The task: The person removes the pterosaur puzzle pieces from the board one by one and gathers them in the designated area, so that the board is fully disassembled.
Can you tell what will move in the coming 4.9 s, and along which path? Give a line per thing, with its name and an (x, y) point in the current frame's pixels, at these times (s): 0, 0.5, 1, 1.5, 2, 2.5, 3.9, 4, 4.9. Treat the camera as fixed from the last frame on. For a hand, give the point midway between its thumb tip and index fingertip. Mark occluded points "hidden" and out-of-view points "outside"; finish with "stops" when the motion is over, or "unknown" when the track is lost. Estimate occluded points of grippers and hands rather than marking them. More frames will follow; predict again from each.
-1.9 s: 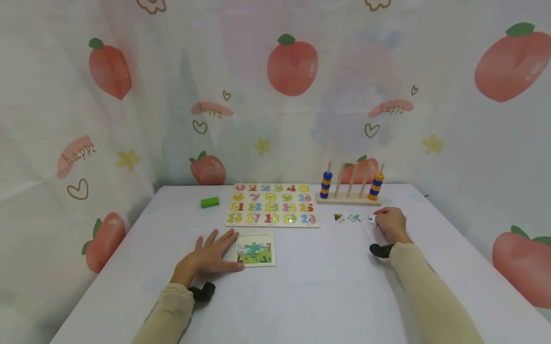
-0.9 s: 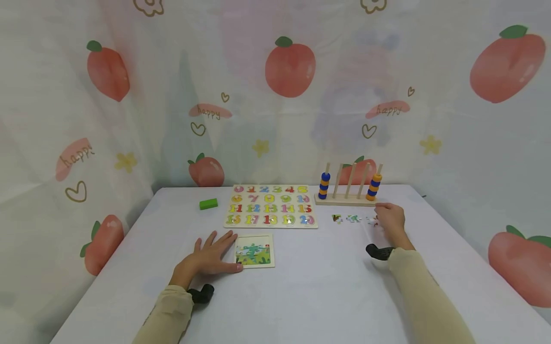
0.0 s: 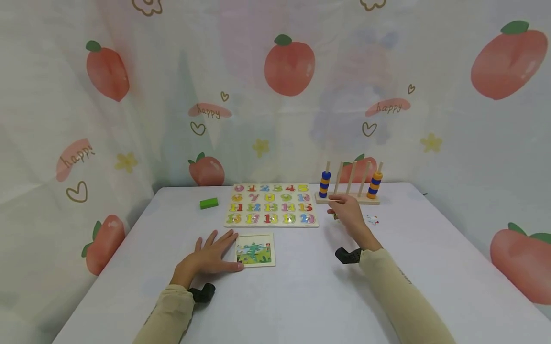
pale blue puzzle piece: (244, 249) (244, 249) (244, 249) (244, 249) (244, 249) (244, 249) (250, 244) (253, 243) (273, 235)
right hand: (338, 199) (308, 206) (284, 217) (262, 232) (257, 240) (254, 250) (264, 240) (265, 238) (286, 230)

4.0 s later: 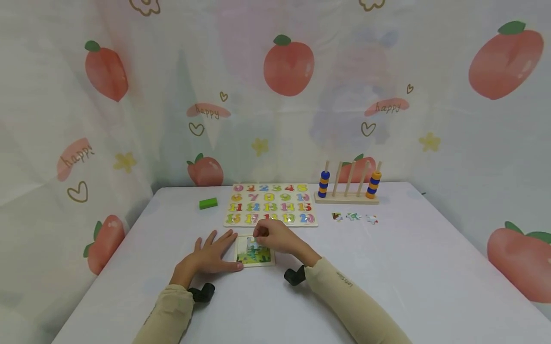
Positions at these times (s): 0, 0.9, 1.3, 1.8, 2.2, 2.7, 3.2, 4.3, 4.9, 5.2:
pale blue puzzle piece: (252, 243) (272, 234) (280, 228) (296, 224) (310, 221) (326, 218) (335, 220) (339, 224) stops
right hand: (265, 238) (285, 229) (293, 223) (308, 218) (323, 217) (338, 213) (347, 215) (352, 221) (354, 218) (351, 208)

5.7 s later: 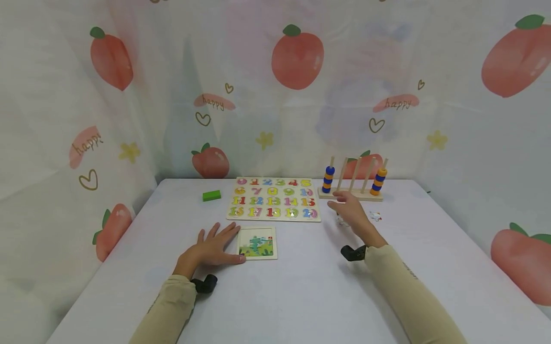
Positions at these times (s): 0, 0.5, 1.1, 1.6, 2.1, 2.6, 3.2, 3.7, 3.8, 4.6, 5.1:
right hand: (340, 198) (323, 197) (296, 204) (281, 212) (268, 229) (266, 234) (267, 241) (268, 244) (268, 243) (266, 240) (271, 232)

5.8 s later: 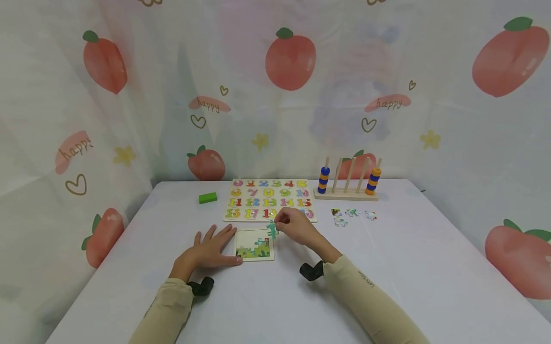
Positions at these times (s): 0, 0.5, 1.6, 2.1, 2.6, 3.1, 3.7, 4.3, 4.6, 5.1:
green pterosaur body puzzle piece: (272, 229) (289, 221) (331, 208) (348, 205) (356, 211) (355, 219) stops
right hand: (285, 224) (301, 215) (342, 202) (360, 201) (369, 207) (369, 217) (370, 218) (361, 203) (348, 201) (324, 204)

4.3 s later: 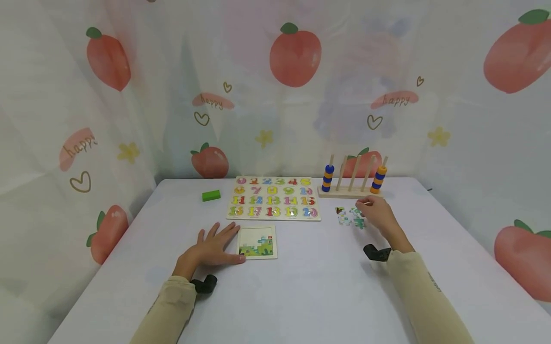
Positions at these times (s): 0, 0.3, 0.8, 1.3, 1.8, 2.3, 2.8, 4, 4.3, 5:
right hand: (366, 202) (353, 199) (328, 203) (304, 212) (285, 225) (275, 239) (276, 242) (275, 240) stops

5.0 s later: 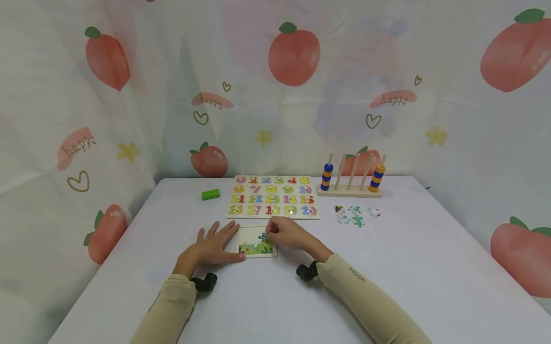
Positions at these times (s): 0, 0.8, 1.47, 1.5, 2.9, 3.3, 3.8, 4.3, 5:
teal puzzle piece with red mark: (265, 236) (281, 227) (299, 224) (300, 224) (348, 216) (361, 215) (375, 216) (375, 221) (374, 222)
right hand: (278, 235) (294, 225) (311, 221) (312, 221) (359, 213) (372, 212) (388, 212) (390, 217) (390, 219)

